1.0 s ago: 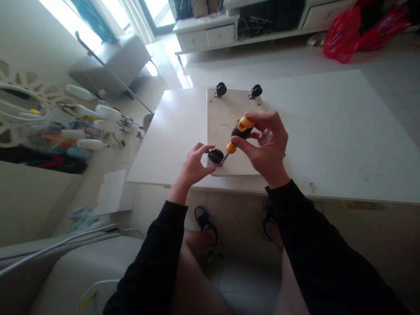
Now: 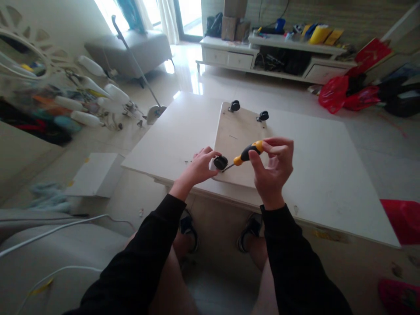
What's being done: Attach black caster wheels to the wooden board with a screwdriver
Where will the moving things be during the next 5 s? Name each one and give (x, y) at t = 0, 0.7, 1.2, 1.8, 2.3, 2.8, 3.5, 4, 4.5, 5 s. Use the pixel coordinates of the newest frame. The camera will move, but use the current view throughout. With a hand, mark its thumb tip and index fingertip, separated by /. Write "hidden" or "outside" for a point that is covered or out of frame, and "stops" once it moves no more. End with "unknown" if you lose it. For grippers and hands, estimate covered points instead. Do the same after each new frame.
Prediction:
left hand: (216, 170)/(222, 158) (213, 168)/(222, 159) (214, 169)/(223, 159) (217, 171)/(226, 157) (234, 166)/(234, 169) (233, 164)/(233, 168) (233, 167)/(234, 170) (236, 169)/(234, 169) (233, 168)/(234, 171) (232, 167)/(233, 170)
right hand: (251, 152)/(260, 151) (247, 154)/(257, 147) (250, 156)/(255, 145) (250, 160)/(257, 139) (254, 162)/(253, 146) (250, 157)/(255, 140) (247, 161)/(249, 147) (245, 156)/(253, 149) (240, 158)/(255, 154) (239, 159)/(252, 153)

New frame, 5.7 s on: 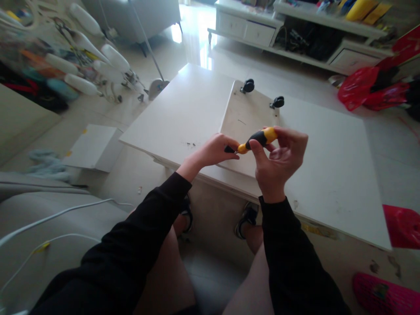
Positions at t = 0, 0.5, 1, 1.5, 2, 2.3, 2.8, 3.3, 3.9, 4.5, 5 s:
yellow and black screwdriver: (250, 144) (286, 134) (275, 128) (276, 128) (276, 130) (273, 130) (266, 131) (265, 131) (258, 131) stops
small metal screw: (188, 144) (188, 144) (188, 144) (189, 144) (194, 137) (210, 134) (221, 139) (221, 141) (222, 145) (223, 140) (216, 140)
left hand: (237, 156)/(240, 153) (209, 139)/(216, 135) (185, 144)/(186, 143) (185, 145)/(187, 145) (191, 138)/(192, 138) (207, 138)/(209, 132) (217, 146)/(224, 133) (217, 147)/(225, 134) (218, 149)/(228, 137) (215, 150)/(224, 136) (212, 148)/(222, 140)
right hand: (253, 143)/(274, 131) (313, 128)/(322, 130) (305, 121)/(301, 129) (305, 122)/(301, 130) (306, 122)/(302, 131) (300, 122)/(300, 130) (289, 120)/(297, 124) (288, 121)/(298, 122) (274, 120)/(291, 114) (264, 123)/(288, 116) (266, 122)/(287, 111)

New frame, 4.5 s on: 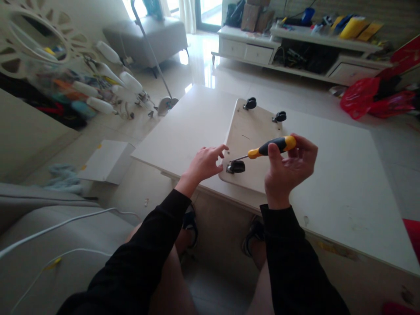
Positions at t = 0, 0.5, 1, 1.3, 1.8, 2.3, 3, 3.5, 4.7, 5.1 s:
yellow and black screwdriver: (261, 151) (259, 150) (254, 151) (251, 149) (242, 148) (245, 149) (245, 149) (244, 150) (246, 149) (279, 138)
left hand: (220, 165)/(229, 152) (218, 164)/(227, 156) (218, 163)/(227, 155) (218, 163)/(227, 156) (221, 163)/(230, 160) (240, 163)/(240, 159) (239, 161)/(241, 160) (238, 162)/(241, 160) (212, 146)/(216, 139) (195, 156)/(198, 155)
right hand: (267, 144)/(290, 137) (269, 145)/(289, 134) (260, 142)/(280, 132) (255, 142)/(276, 131) (251, 146)/(260, 129) (247, 144)/(261, 136) (255, 144)/(262, 139) (252, 149)/(258, 138) (251, 146)/(265, 132) (295, 137)/(324, 125)

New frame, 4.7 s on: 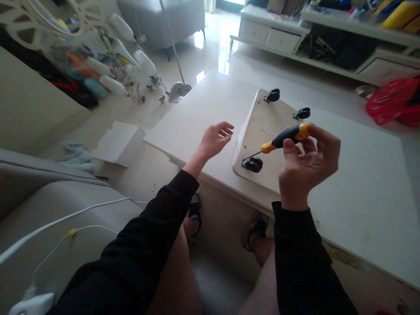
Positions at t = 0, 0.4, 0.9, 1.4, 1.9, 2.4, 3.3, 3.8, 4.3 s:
yellow and black screwdriver: (275, 144) (314, 135) (316, 142) (316, 144) (300, 142) (289, 142) (284, 141) (285, 142) (299, 145)
small metal screw: (213, 150) (213, 150) (215, 151) (228, 143) (245, 151) (244, 154) (247, 159) stops
left hand: (229, 138)/(235, 131) (208, 147)/(211, 146) (211, 151)/(214, 152) (225, 144)/(226, 144) (236, 154)/(243, 144) (237, 157)/(247, 146) (239, 159)/(252, 150) (239, 159)/(252, 150) (234, 161)/(252, 149)
right hand: (282, 141)/(303, 127) (334, 136)/(379, 125) (332, 143)/(370, 135) (335, 144)/(369, 137) (318, 141)/(348, 134) (307, 139)/(333, 130) (292, 142)/(320, 122) (286, 142)/(319, 123) (306, 145)/(353, 125)

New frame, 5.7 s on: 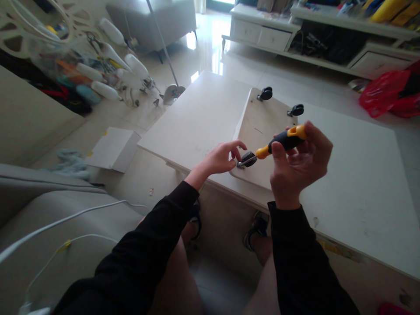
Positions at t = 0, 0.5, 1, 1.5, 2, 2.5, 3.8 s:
left hand: (231, 161)/(247, 151) (231, 160)/(244, 154) (231, 161)/(243, 158) (232, 162)/(244, 159) (232, 162)/(244, 159) (231, 163)/(244, 160) (255, 164)/(253, 161)
right hand: (269, 149)/(303, 127) (265, 151)/(298, 130) (261, 155)/(291, 133) (262, 158)/(296, 134) (263, 158)/(297, 134) (264, 158)/(299, 135) (284, 153)/(295, 140)

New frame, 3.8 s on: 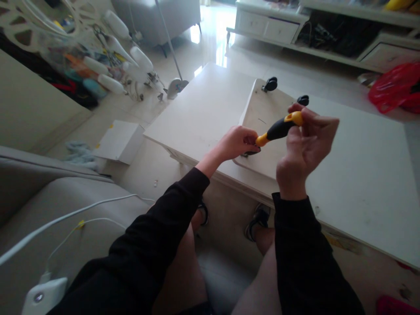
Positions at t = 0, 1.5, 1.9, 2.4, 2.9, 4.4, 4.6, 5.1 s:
yellow and black screwdriver: (270, 135) (271, 137) (270, 135) (270, 139) (269, 137) (264, 239) (262, 241) (261, 236)
left hand: (258, 150)/(256, 147) (256, 152)/(257, 151) (256, 151)/(255, 150) (256, 151)/(254, 151) (255, 150)/(257, 151) (245, 242)/(249, 240) (243, 242)/(247, 242) (244, 239)/(247, 240)
right hand: (286, 130)/(298, 119) (285, 128)/(300, 117) (285, 129)/(305, 119) (282, 131)/(295, 119) (273, 131)/(293, 118) (279, 257)/(282, 242) (277, 256)/(280, 244) (272, 249)/(278, 236)

